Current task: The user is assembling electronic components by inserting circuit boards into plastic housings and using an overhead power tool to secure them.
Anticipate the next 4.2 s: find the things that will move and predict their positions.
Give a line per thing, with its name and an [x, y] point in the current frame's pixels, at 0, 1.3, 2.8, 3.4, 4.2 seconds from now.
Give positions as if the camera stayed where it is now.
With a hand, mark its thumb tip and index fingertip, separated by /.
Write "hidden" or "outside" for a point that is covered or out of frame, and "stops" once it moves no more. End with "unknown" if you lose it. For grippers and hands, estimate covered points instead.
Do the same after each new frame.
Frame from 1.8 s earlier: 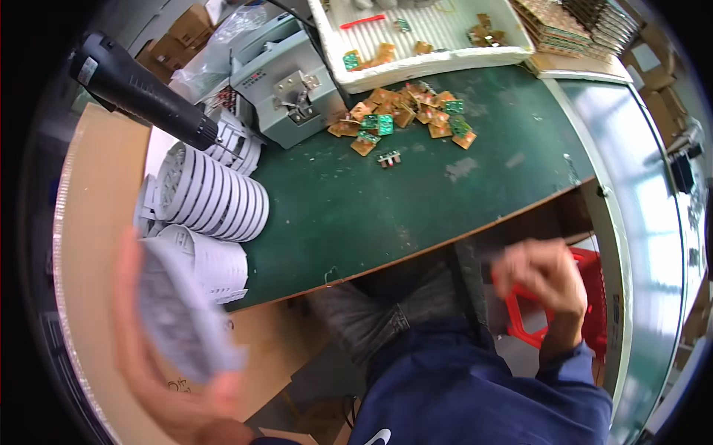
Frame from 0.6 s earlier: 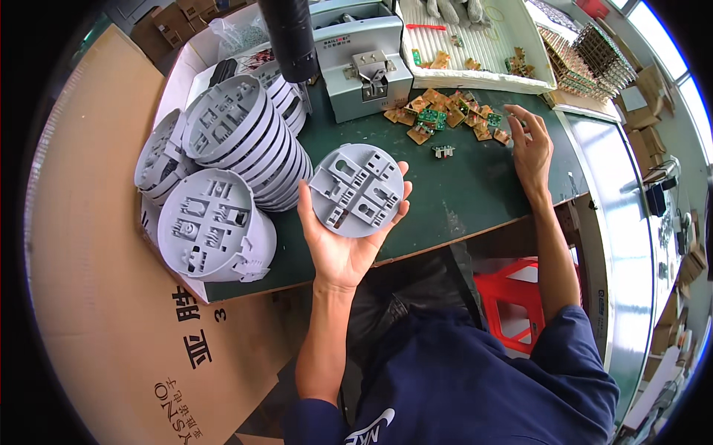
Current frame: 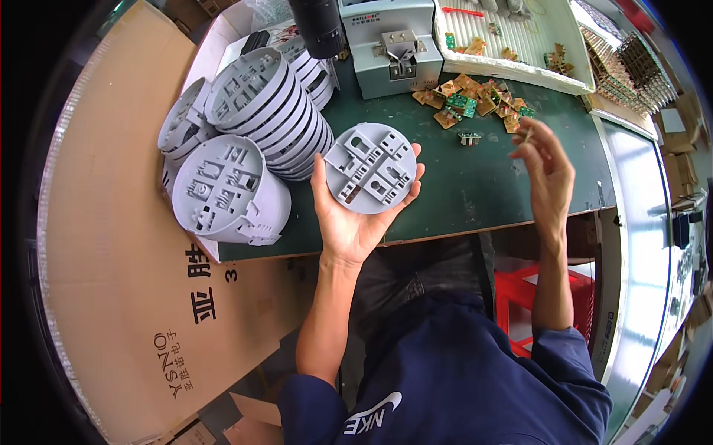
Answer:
round gray plastic housing: hidden [396, 162] [406, 175] stops
small green and brown circuit board: [525, 136] [454, 168] [399, 145] stops
right hand: [520, 145]/[520, 121] [456, 186]/[449, 150] [409, 153]/[399, 131] [409, 154]/[402, 136] [426, 160]/[411, 146]

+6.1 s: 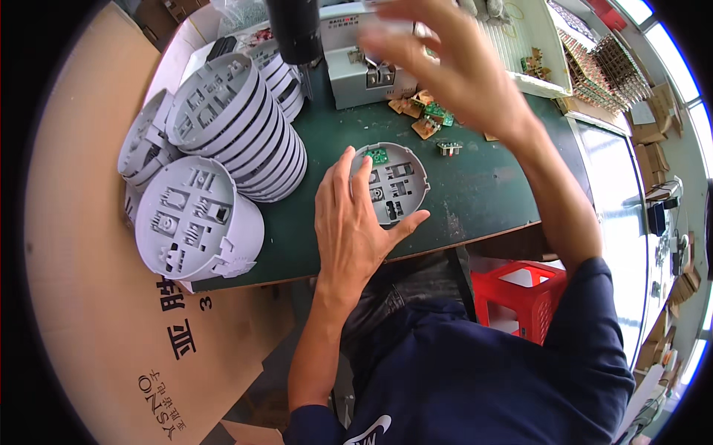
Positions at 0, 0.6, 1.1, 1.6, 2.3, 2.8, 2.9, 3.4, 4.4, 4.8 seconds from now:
round gray plastic housing: [390, 184] [388, 185] [389, 183] hidden hidden [386, 190] [386, 190] [387, 185] [639, 257] [639, 257]
round gray plastic housing: [185, 217] [185, 217] [185, 217] [185, 217] [185, 217] [185, 217] [185, 217] [196, 200] [379, 210] [372, 201]
black electric screwdriver: [295, 24] outside [411, 52] [394, 79] [387, 85] [341, 18] [368, 15] [316, 3] stops
right hand: [380, 57]/[375, 7] outside outside [343, 20]/[339, 14] [334, 46]/[351, 67] [287, 13]/[309, 11] [313, 4]/outside [383, 211]/[375, 146] [495, 162]/[491, 137] [461, 157]/[463, 145]

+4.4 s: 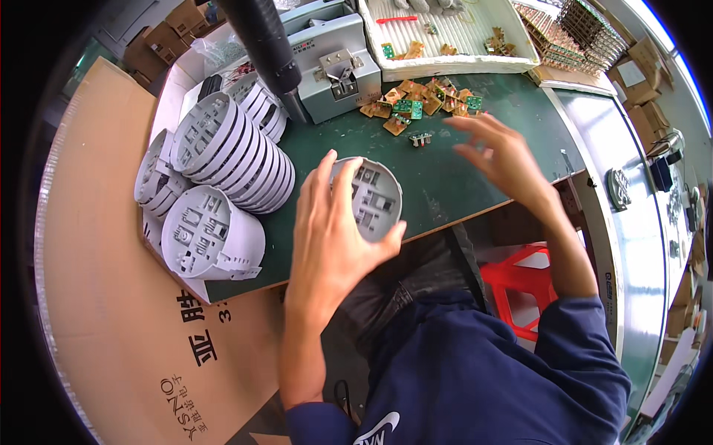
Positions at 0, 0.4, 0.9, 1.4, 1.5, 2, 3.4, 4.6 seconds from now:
round gray plastic housing: [363, 200] [361, 196] [355, 176] [352, 181] [356, 180] [352, 301] hidden hidden
round gray plastic housing: [197, 231] [197, 231] [197, 231] [197, 231] [197, 231] [197, 231] [161, 230] [353, 178]
small green and brown circuit board: [420, 139] [429, 137] [439, 131] [422, 145] [427, 143] hidden [426, 153] [411, 142]
left hand: [390, 225]/[358, 158] [381, 242]/[357, 153] [296, 169]/[365, 137] [293, 175]/[356, 143] [299, 175]/[358, 143] [305, 308]/[346, 272] [205, 252]/[148, 197] [378, 184]/[341, 153]
right hand: [475, 143]/[466, 120] [443, 145]/[442, 133] [442, 148]/[438, 125] [424, 161]/[420, 136] [427, 160]/[423, 137] [441, 142]/[436, 121] [435, 165]/[430, 142] [416, 159]/[410, 133]

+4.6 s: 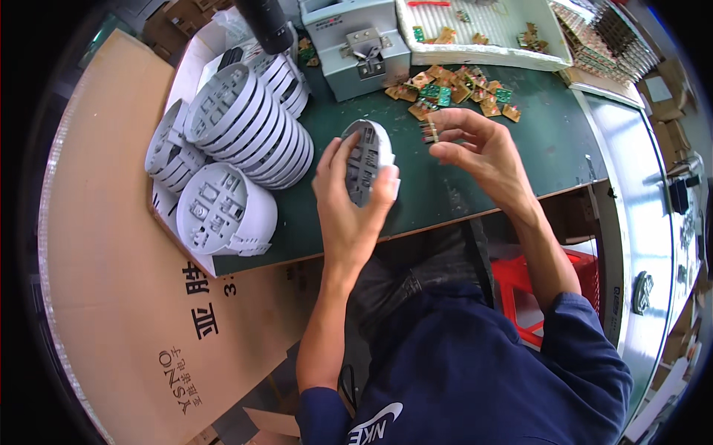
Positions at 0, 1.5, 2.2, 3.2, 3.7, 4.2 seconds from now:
round gray plastic housing: [368, 164] [387, 167] stops
small green and brown circuit board: [430, 131] [388, 138] stops
black electric screwdriver: [265, 22] [265, 22] [265, 22] [348, 12] [361, 27] [388, 59]
left hand: [393, 171]/[356, 137] [425, 182]/[369, 142] stops
right hand: [434, 149]/[429, 121] [398, 147]/[387, 123] [400, 149]/[398, 135] outside outside [341, 30]/outside

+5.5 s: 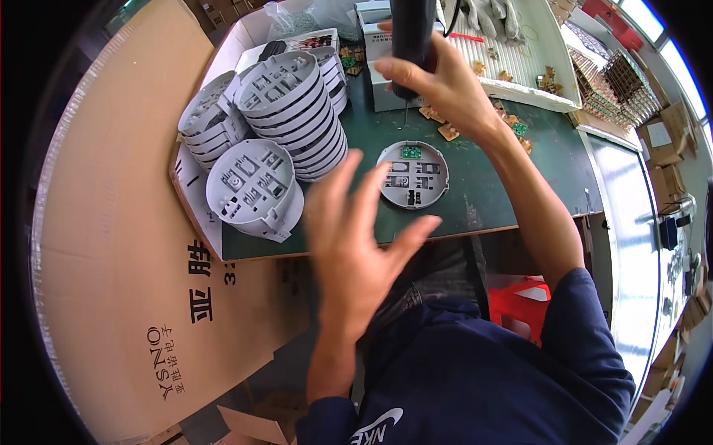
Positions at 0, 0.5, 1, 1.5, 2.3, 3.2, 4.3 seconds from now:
round gray plastic housing: [412, 175] [486, 131] [610, 300] stops
round gray plastic housing: [251, 181] [250, 176] [380, 200] [405, 189] [427, 168] [399, 173] [404, 175]
small green and brown circuit board: [525, 146] [525, 146] [525, 146] [526, 147] [505, 154] [492, 166] [449, 172]
black electric screwdriver: [411, 39] [350, 38] stops
left hand: [422, 215]/[373, 162] [283, 190]/[249, 147] [401, 235]/[366, 132] [423, 238]/[398, 144] [428, 192]/[421, 139] [337, 153]/[411, 134] [450, 196]/[438, 172]
right hand: [386, 74]/[390, 42] [487, 155]/[472, 126] [642, 232]/[652, 234] [520, 152]/[526, 139] [498, 162]/[496, 147] [493, 178]/[489, 157] [449, 190]/[440, 165]

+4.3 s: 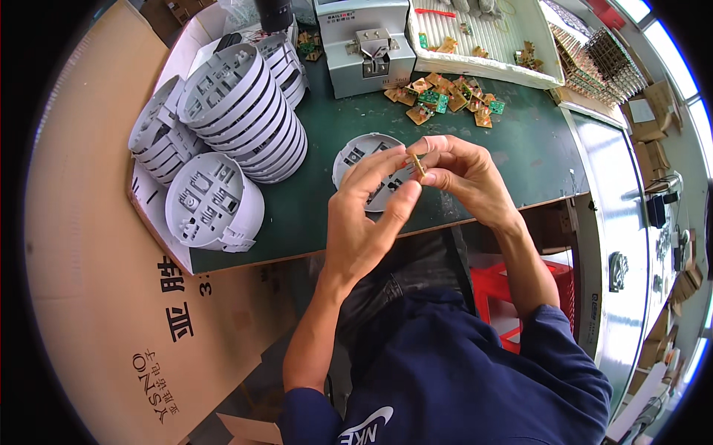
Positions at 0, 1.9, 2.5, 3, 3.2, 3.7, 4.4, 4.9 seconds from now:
round gray plastic housing: [368, 169] [376, 178] [373, 174] [372, 176] [371, 175] [373, 176] [372, 184] [360, 184]
small green and brown circuit board: [417, 166] [349, 153] [357, 150] [356, 151] [355, 149] [357, 149] [348, 167] [337, 192]
left hand: [421, 190]/[407, 162] [406, 200]/[338, 141] [400, 205]/[349, 155] [406, 200]/[349, 154] [405, 199]/[349, 152] [403, 200]/[347, 152] [396, 222]/[332, 134] [395, 181]/[374, 162]
right hand: [421, 182]/[409, 154] [376, 157]/[357, 140] [393, 162]/[368, 148] [395, 170]/[371, 150] [394, 167]/[370, 150] [386, 137]/[369, 120] [383, 158]/[360, 156] [401, 179]/[387, 156]

